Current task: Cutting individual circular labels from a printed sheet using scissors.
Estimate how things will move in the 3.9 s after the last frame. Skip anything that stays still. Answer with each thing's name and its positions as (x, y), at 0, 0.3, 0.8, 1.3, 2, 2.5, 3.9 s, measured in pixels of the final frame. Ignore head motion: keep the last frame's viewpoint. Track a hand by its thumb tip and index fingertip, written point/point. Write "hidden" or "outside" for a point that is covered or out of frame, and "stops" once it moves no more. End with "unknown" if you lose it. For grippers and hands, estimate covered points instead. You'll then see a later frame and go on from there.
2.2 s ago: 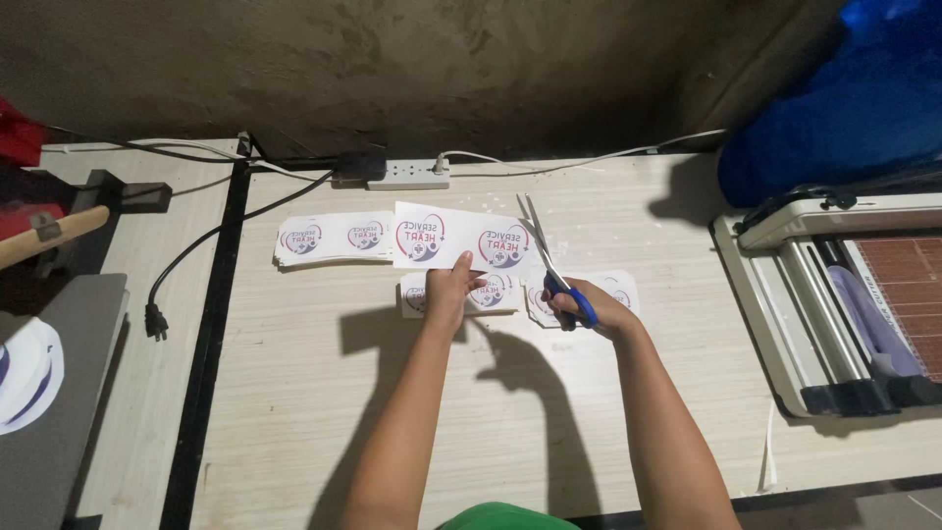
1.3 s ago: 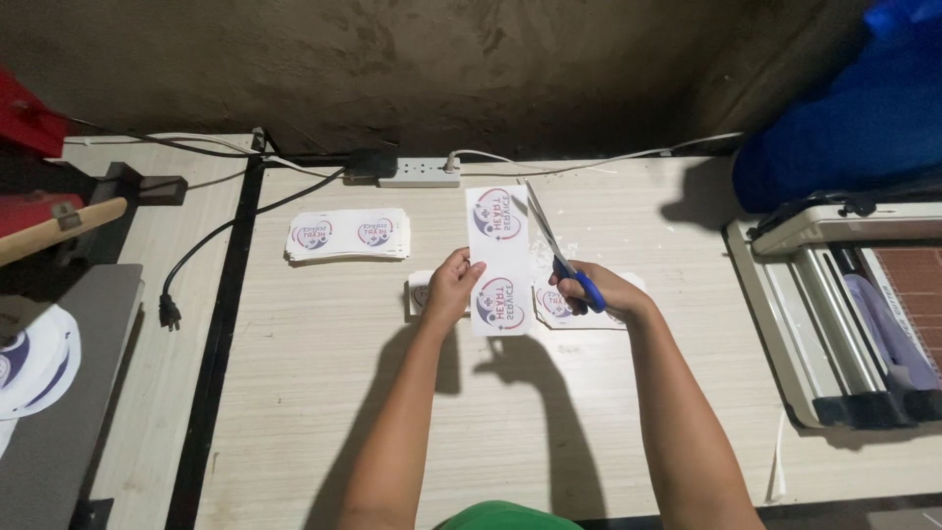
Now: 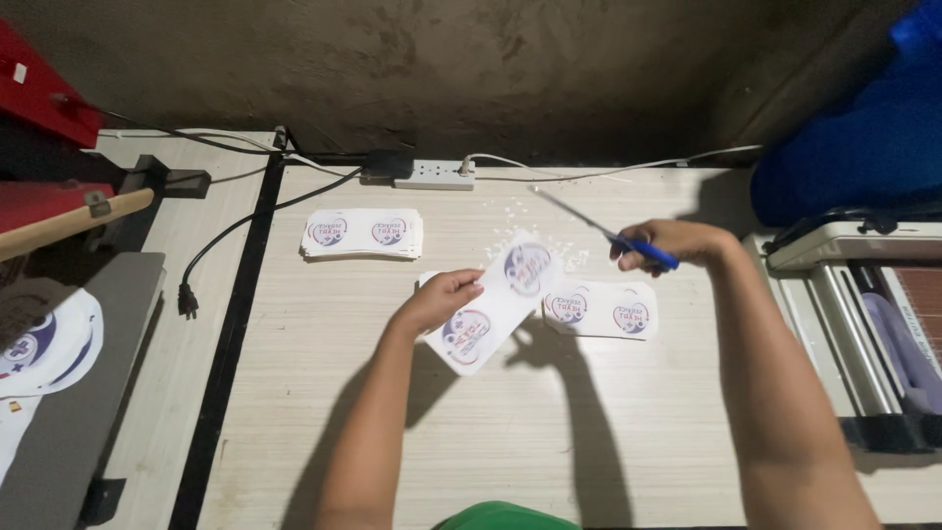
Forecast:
blue-handled scissors: (609, 234) (561, 214) (550, 215) (533, 279) (538, 284) (535, 240) (666, 281)
white sheet with two round logos: (496, 302) (506, 299) (460, 238) (439, 242) (438, 242) (466, 276) (604, 306)
left hand: (482, 289)/(487, 276) (496, 284)/(506, 275) (469, 259)/(477, 263) (447, 255)/(456, 249) (448, 258)/(456, 253) (465, 291)/(475, 284) (565, 289)/(565, 293)
right hand: (616, 269)/(615, 258) (560, 256)/(565, 247) (522, 243)/(532, 237) (534, 309)/(528, 307) (537, 311)/(541, 314) (546, 272)/(543, 265) (652, 295)/(657, 298)

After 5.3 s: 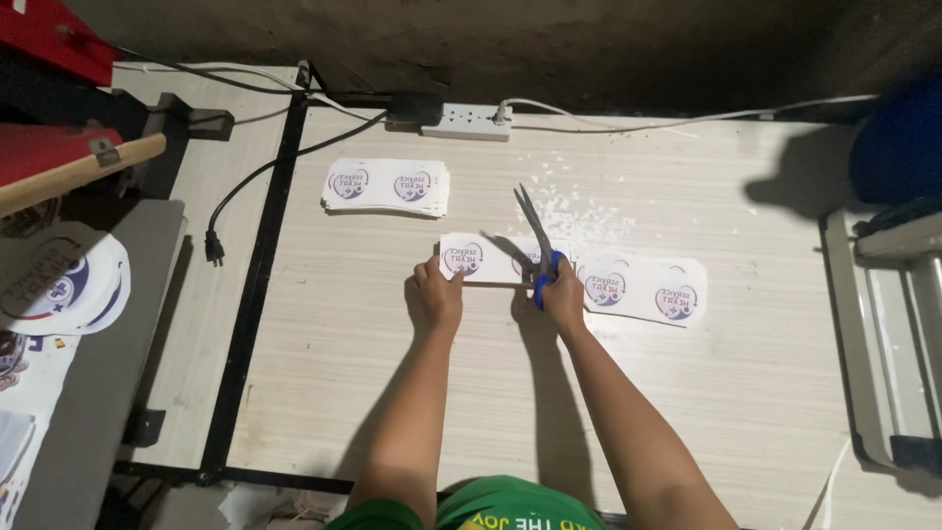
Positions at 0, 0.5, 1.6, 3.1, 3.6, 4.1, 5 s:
blue-handled scissors: (543, 247) (556, 239) (573, 246) (591, 221) (601, 243) (602, 241) (607, 235)
white sheet with two round logos: (493, 261) (496, 259) (491, 268) (499, 195) (496, 194) (501, 196) (531, 226)
left hand: (462, 275)/(436, 260) (452, 262)/(450, 263) (439, 277)/(439, 276) (498, 216)/(509, 218) (493, 217)/(503, 217) (499, 220)/(510, 219) (512, 234)/(513, 218)
right hand: (544, 274)/(550, 263) (537, 263)/(543, 260) (544, 265)/(549, 262) (568, 235)/(574, 240) (612, 276)/(594, 277) (611, 276)/(599, 277) (610, 273)/(602, 265)

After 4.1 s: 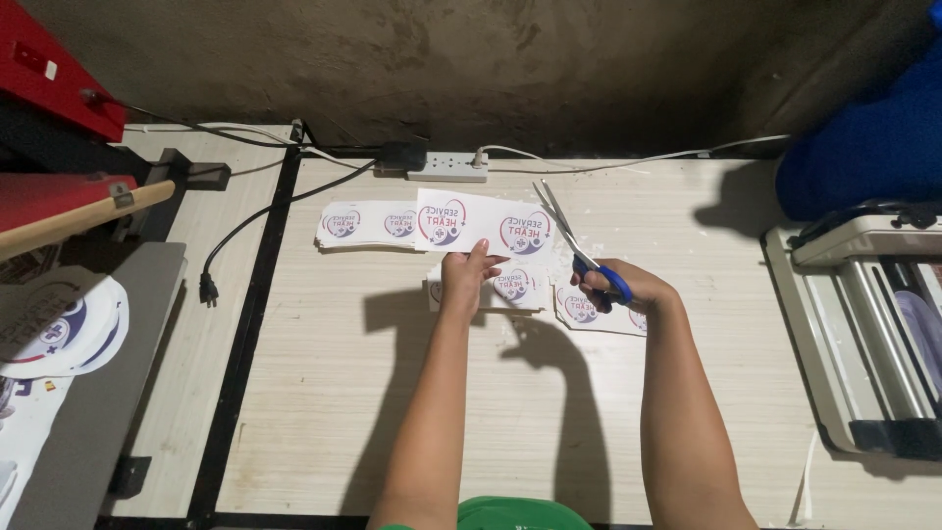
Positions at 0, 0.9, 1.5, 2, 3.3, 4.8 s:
blue-handled scissors: (577, 250) (581, 245) (582, 241) (594, 205) (578, 248) (578, 190)
white sheet with two round logos: (483, 225) (512, 250) (513, 252) (515, 217) (497, 232) (528, 280)
left hand: (484, 241)/(493, 241) (497, 252)/(496, 240) (498, 254)/(495, 239) (494, 253)/(508, 246) (486, 242)/(472, 225) (511, 272)/(512, 254)
right hand: (587, 277)/(577, 285) (587, 274)/(579, 276) (576, 272)/(585, 278) (563, 225)/(569, 224) (583, 278)/(583, 280) (564, 231)/(568, 223)

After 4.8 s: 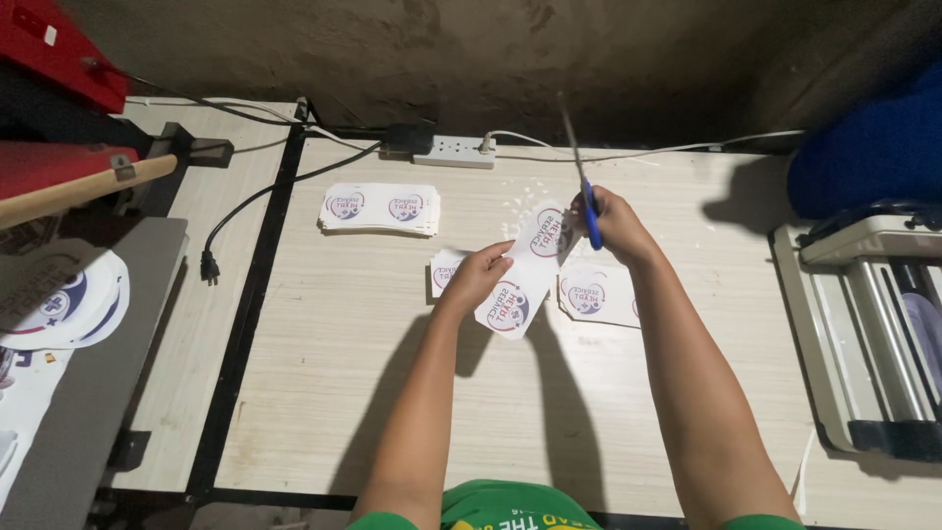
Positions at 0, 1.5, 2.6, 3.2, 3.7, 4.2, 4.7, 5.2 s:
blue-handled scissors: (583, 180) (632, 234) (557, 206) (542, 231) (541, 231) (544, 231) (540, 223) (546, 218)
white sheet with two round logos: (528, 269) (601, 279) stops
white sheet with two round logos: (483, 275) (483, 275) (470, 221) (451, 211) (451, 209) (465, 225) (480, 239) (483, 247)
left hand: (512, 261)/(513, 243) (477, 240)/(455, 223) (428, 230)/(431, 223) (436, 220)/(441, 220) (438, 219)/(445, 219) (443, 221)/(444, 217) (456, 223)/(459, 218) (464, 228)/(464, 220)
right hand: (568, 221)/(572, 212) (614, 254)/(624, 246) (526, 229)/(537, 222) (542, 259)/(536, 265) (542, 262)/(540, 268) (544, 263)/(542, 265) (545, 253)/(539, 254) (538, 250)/(542, 254)

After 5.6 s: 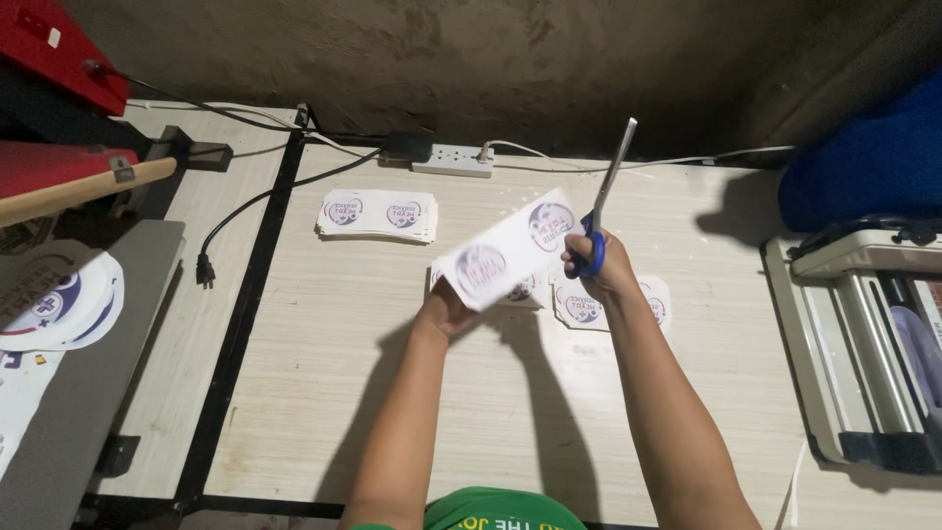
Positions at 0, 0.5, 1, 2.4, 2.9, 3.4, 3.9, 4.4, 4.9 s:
blue-handled scissors: (598, 209) (570, 239) (565, 252) (575, 246) (571, 244) (576, 206) (686, 238) (674, 270) (578, 252)
white sheet with two round logos: (514, 249) (475, 231) (471, 229) (505, 247) (506, 254) (513, 277) (605, 280) (616, 301) (616, 301)
left hand: (467, 261)/(491, 256) (480, 249)/(490, 248) (474, 247)/(484, 249) (486, 255)/(481, 227) (486, 260)/(481, 234) (499, 273)/(500, 249) (562, 270)/(562, 262) (569, 288)/(576, 278) (478, 274)/(454, 258)
right hand: (566, 238)/(568, 240) (557, 260)/(560, 270) (575, 286)/(564, 287) (587, 273)/(572, 279) (581, 276)/(573, 278) (559, 248)/(567, 233) (659, 262)/(666, 261) (665, 289)/(673, 282) (566, 276)/(580, 265)

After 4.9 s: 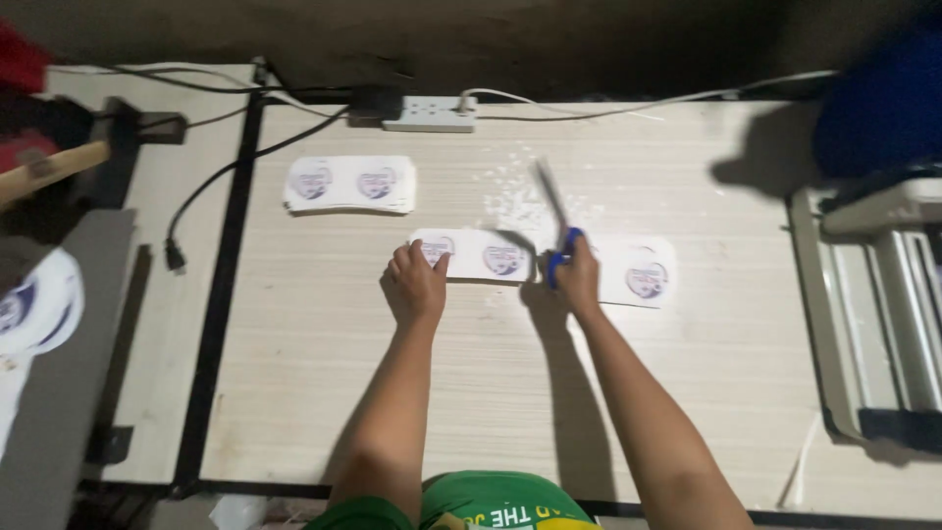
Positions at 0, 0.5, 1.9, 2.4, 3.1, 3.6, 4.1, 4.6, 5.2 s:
blue-handled scissors: (562, 225) (505, 252) (532, 245) (563, 234) (562, 209) (523, 268) (510, 265) (517, 267) (540, 240)
white sheet with two round logos: (471, 255) (471, 255) (467, 255) (466, 217) (479, 205) (425, 196) (422, 193) (434, 205) (480, 230)
left hand: (449, 259)/(421, 242) (423, 271)/(408, 267) (414, 262)/(410, 266) (419, 235)/(417, 228) (455, 242)/(453, 242) (422, 233)/(428, 242) (419, 231)/(425, 238) (413, 231)/(421, 236) (445, 245)/(449, 224)
right hand: (549, 253)/(564, 240) (512, 278)/(518, 269) (512, 269)/(521, 259) (532, 254)/(539, 249) (521, 229)/(526, 221) (520, 304)/(512, 297) (514, 308)/(502, 299) (507, 303)/(523, 303) (541, 277)/(538, 276)

